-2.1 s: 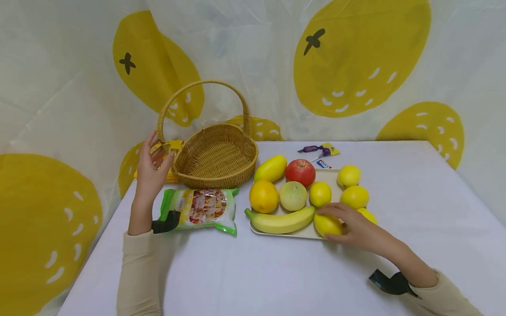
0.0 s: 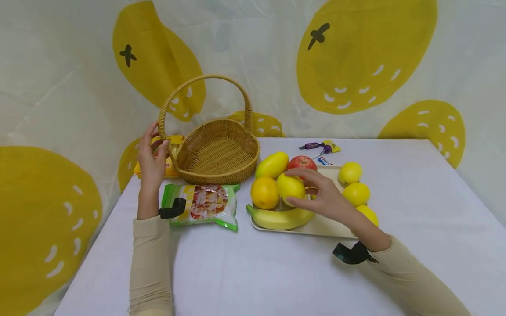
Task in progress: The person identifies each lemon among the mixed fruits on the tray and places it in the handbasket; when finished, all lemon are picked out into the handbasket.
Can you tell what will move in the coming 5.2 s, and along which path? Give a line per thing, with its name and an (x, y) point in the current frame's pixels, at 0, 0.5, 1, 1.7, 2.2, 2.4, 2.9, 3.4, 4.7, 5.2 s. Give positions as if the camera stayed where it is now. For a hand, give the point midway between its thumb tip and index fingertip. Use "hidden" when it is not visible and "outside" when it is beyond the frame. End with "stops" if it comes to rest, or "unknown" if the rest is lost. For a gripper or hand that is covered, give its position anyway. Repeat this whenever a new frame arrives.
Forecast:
yellow lemon: (290, 188) (243, 165) (225, 160) (222, 173) (243, 167) stops
yellow lemon: (326, 189) (326, 189) (326, 189) (326, 189) (326, 189) (326, 189) (326, 189) (326, 189) (330, 192) (306, 173)
right hand: (292, 187) (242, 165) (223, 157) (225, 168) (229, 168) (233, 167) (269, 168) (311, 180) (325, 195) (302, 177)

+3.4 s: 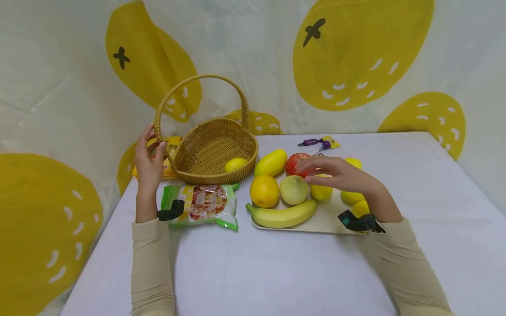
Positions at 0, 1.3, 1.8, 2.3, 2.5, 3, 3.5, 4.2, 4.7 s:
yellow lemon: (321, 188) (326, 189) (300, 171) (245, 155) (237, 152) (233, 155) (236, 154) (233, 162) (244, 153)
right hand: (308, 178) (323, 192) (299, 175) (241, 154) (234, 150) (229, 157) (232, 156) (241, 160) (249, 159)

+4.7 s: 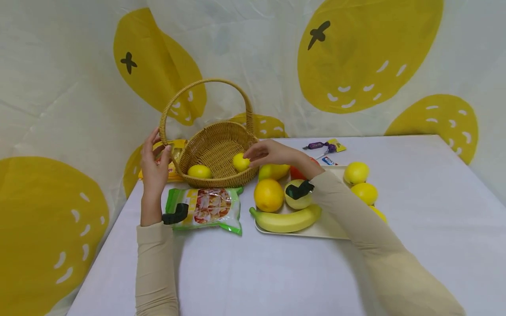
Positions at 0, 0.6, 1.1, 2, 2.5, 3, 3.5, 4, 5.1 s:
yellow lemon: (364, 194) (364, 194) (364, 194) (362, 196) (353, 200) (344, 201) (339, 200) (338, 183) (237, 159)
right hand: (253, 162) (276, 173) (320, 188) (371, 190) (355, 197) (353, 197) (348, 196) (349, 178) (240, 155)

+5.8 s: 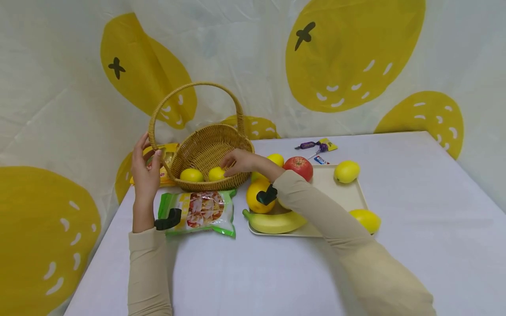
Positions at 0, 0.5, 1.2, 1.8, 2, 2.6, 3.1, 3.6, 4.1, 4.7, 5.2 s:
yellow lemon: (364, 221) (364, 221) (364, 221) (364, 221) (364, 221) (362, 224) (355, 216) (330, 212) (268, 173) (228, 158) (228, 169)
right hand: (226, 171) (227, 173) (250, 185) (319, 205) (342, 205) (359, 228) (351, 218) (326, 212) (266, 173) (227, 157) (225, 170)

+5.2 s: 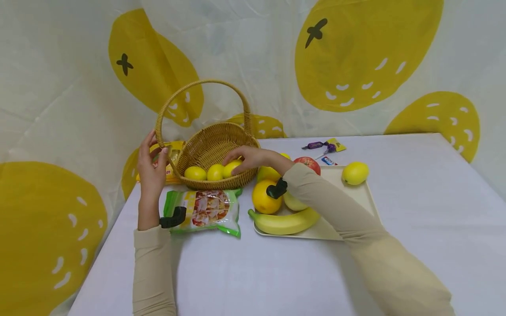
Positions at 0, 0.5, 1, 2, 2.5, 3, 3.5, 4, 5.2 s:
yellow lemon: (355, 173) (355, 173) (355, 173) (355, 173) (355, 173) (355, 178) (346, 178) (332, 150) (235, 158)
right hand: (231, 169) (234, 169) (242, 159) (314, 155) (351, 159) (356, 175) (345, 175) (333, 146) (233, 156)

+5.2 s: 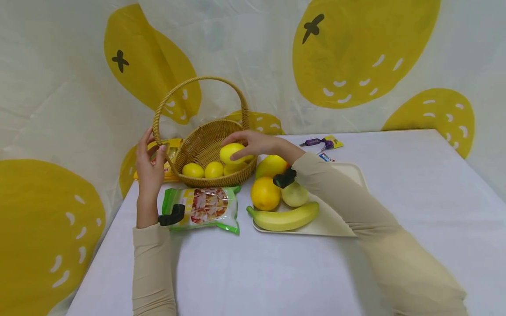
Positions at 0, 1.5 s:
yellow lemon: (233, 154) (231, 145)
right hand: (231, 152) (229, 163)

